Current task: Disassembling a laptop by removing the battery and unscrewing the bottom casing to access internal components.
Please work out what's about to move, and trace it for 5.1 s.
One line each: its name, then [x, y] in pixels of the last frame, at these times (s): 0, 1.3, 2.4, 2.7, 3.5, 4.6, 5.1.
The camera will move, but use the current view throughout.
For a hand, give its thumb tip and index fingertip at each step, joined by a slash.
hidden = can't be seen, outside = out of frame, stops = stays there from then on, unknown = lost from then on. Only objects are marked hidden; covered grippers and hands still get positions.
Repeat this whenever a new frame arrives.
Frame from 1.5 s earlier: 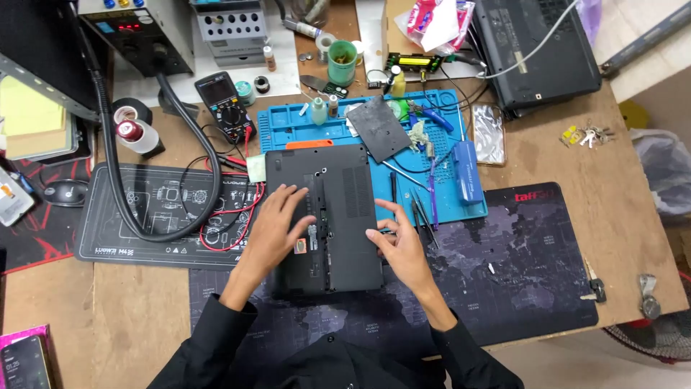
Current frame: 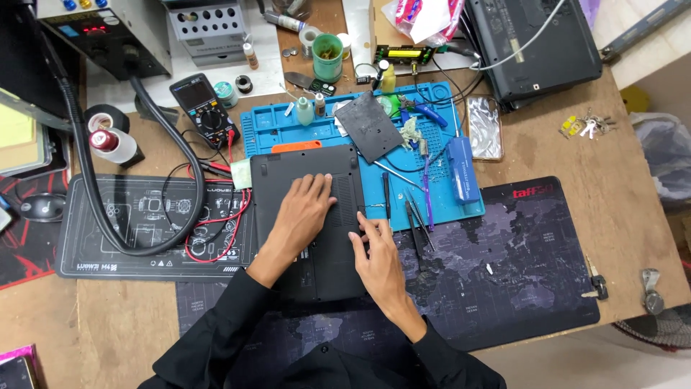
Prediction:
left hand: [336, 198]/[330, 178] [333, 306]/[330, 232] [353, 304]/[370, 272] [355, 302]/[370, 272] [354, 246]/[362, 213] [355, 253]/[358, 217] [354, 255]/[357, 221]
right hand: [353, 236]/[358, 215] [335, 306]/[342, 238] [369, 289]/[375, 253] [367, 289]/[373, 252] [366, 288]/[359, 238] [390, 249]/[388, 230] [415, 217]/[411, 215]

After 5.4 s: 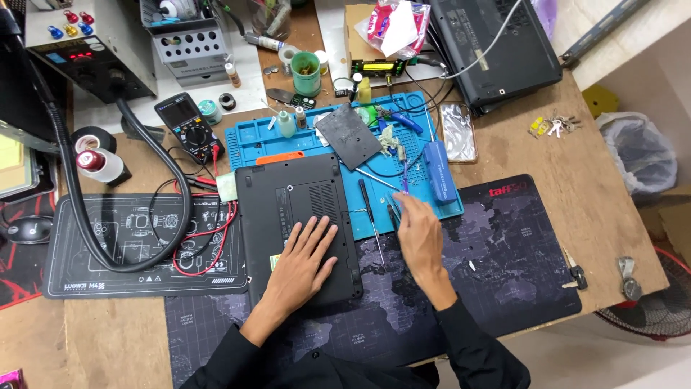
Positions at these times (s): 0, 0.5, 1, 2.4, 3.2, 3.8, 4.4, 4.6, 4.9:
black laptop: [298, 231] [298, 231] [296, 239] [285, 249] stops
black-handled precision screwdriver: [370, 216] [364, 209] [354, 211] [315, 169] [333, 191] [334, 191] [365, 193] [370, 200] [374, 207]
left hand: [337, 258]/[337, 226] [260, 242]/[255, 224] [243, 231]/[240, 218] [265, 302]/[264, 278] [266, 169]/[265, 171] [258, 151]/[257, 156] [304, 204]/[302, 200] [306, 214]/[309, 210] [308, 219]/[314, 216]
right hand: [405, 208]/[393, 199] [365, 212]/[362, 206] [337, 216]/[353, 221] [309, 164]/[301, 171] [351, 183]/[355, 179] [350, 185]/[354, 181] [389, 190]/[394, 184] [395, 196]/[400, 189] [398, 203]/[402, 196]

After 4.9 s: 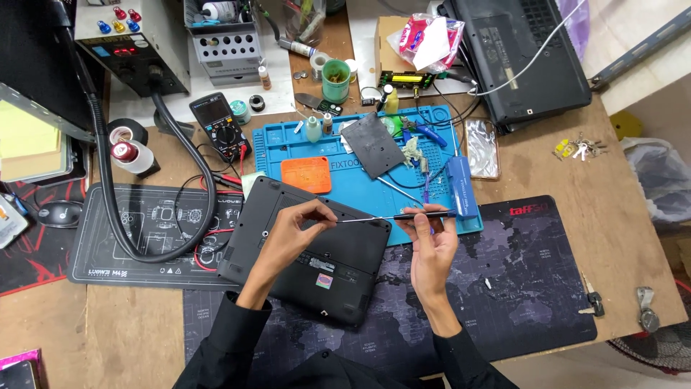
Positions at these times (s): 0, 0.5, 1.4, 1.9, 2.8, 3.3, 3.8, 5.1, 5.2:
black-handled precision screwdriver: [398, 217] [406, 220] [363, 204] [347, 204] [348, 203] [347, 204] [379, 180] [348, 210] [349, 210]
left hand: [332, 224]/[338, 222] [341, 229]/[346, 228] [340, 227]/[338, 208] [340, 226]/[339, 209] [339, 226]/[339, 208] [339, 225]/[339, 207] [340, 225]/[340, 207] [277, 151]/[281, 152] [279, 151]/[281, 154]
right hand: [422, 215]/[426, 208] [431, 217]/[434, 211] [376, 204]/[389, 192] [344, 204]/[354, 193] [351, 199]/[357, 189] [349, 201]/[357, 192] [377, 183]/[392, 162] [336, 210]/[341, 206] [337, 210]/[340, 206]

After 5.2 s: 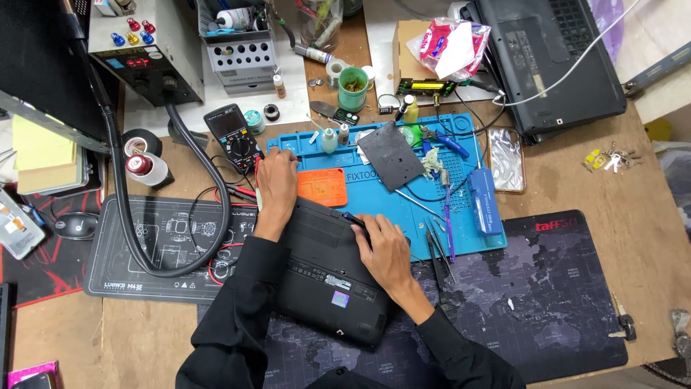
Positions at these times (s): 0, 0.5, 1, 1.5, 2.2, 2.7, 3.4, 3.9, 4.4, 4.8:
black laptop: [322, 269] [322, 269] [322, 269] [322, 269] [322, 269] [320, 268] [322, 273] [310, 254] [297, 273] [288, 276]
black-handled precision screwdriver: [365, 227] [366, 228] [367, 228] [362, 223] [391, 241] [418, 292] [419, 310] [430, 287] [411, 252] [389, 229]
left hand: [293, 162]/[294, 166] [292, 163]/[293, 168] [256, 233]/[253, 234] [261, 243]/[258, 244] [266, 232]/[265, 233] [347, 219]/[346, 219] [357, 210]/[360, 194] [290, 175]/[274, 152] [233, 219]/[224, 209] [226, 231]/[223, 226]
right hand: [353, 227]/[356, 222] [354, 228]/[356, 223] [365, 228]/[358, 221] [358, 225]/[357, 219] [382, 242]/[376, 241] [405, 287]/[408, 268] [395, 299]/[387, 298] [404, 283]/[400, 261] [386, 249]/[380, 227] [362, 233]/[359, 215]

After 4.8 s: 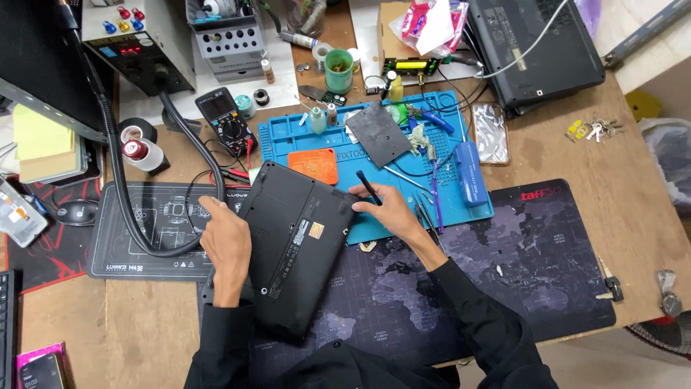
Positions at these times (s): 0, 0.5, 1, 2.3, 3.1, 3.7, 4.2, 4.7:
black-handled precision screwdriver: [378, 201] [381, 203] [400, 183] [398, 199] [381, 186] [367, 188] stops
left hand: [221, 207]/[218, 203] [225, 214]/[223, 212] [227, 216]/[230, 216] [332, 202]/[338, 204] [355, 215]/[346, 193] stops
right hand: [352, 206]/[349, 189] [356, 205]/[352, 193] [400, 179]/[383, 168] [413, 199]/[420, 191] [388, 184]/[405, 168] [360, 192]/[376, 177] [366, 184]/[377, 174] [364, 186]/[378, 178]

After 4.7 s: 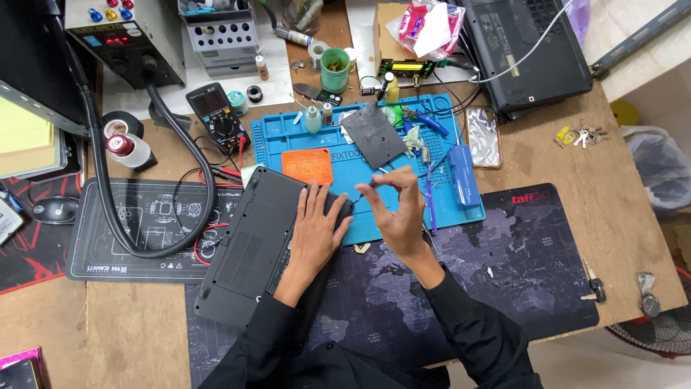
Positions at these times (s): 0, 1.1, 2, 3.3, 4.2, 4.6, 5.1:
black-handled precision screwdriver: [364, 191] [360, 194] [355, 194] [356, 191] [354, 196] [345, 196] [348, 193]
left hand: [352, 216]/[345, 195] [353, 216]/[345, 195] [314, 183]/[306, 173] [282, 139]/[280, 143] [246, 205]/[243, 208] [238, 234]/[237, 241] [242, 227]/[240, 235]
right hand: [363, 188]/[377, 180] [361, 188]/[371, 180] [344, 196]/[348, 179] [346, 194]/[348, 177] [348, 198]/[350, 198] [337, 194]/[342, 195] [342, 193]/[347, 201]

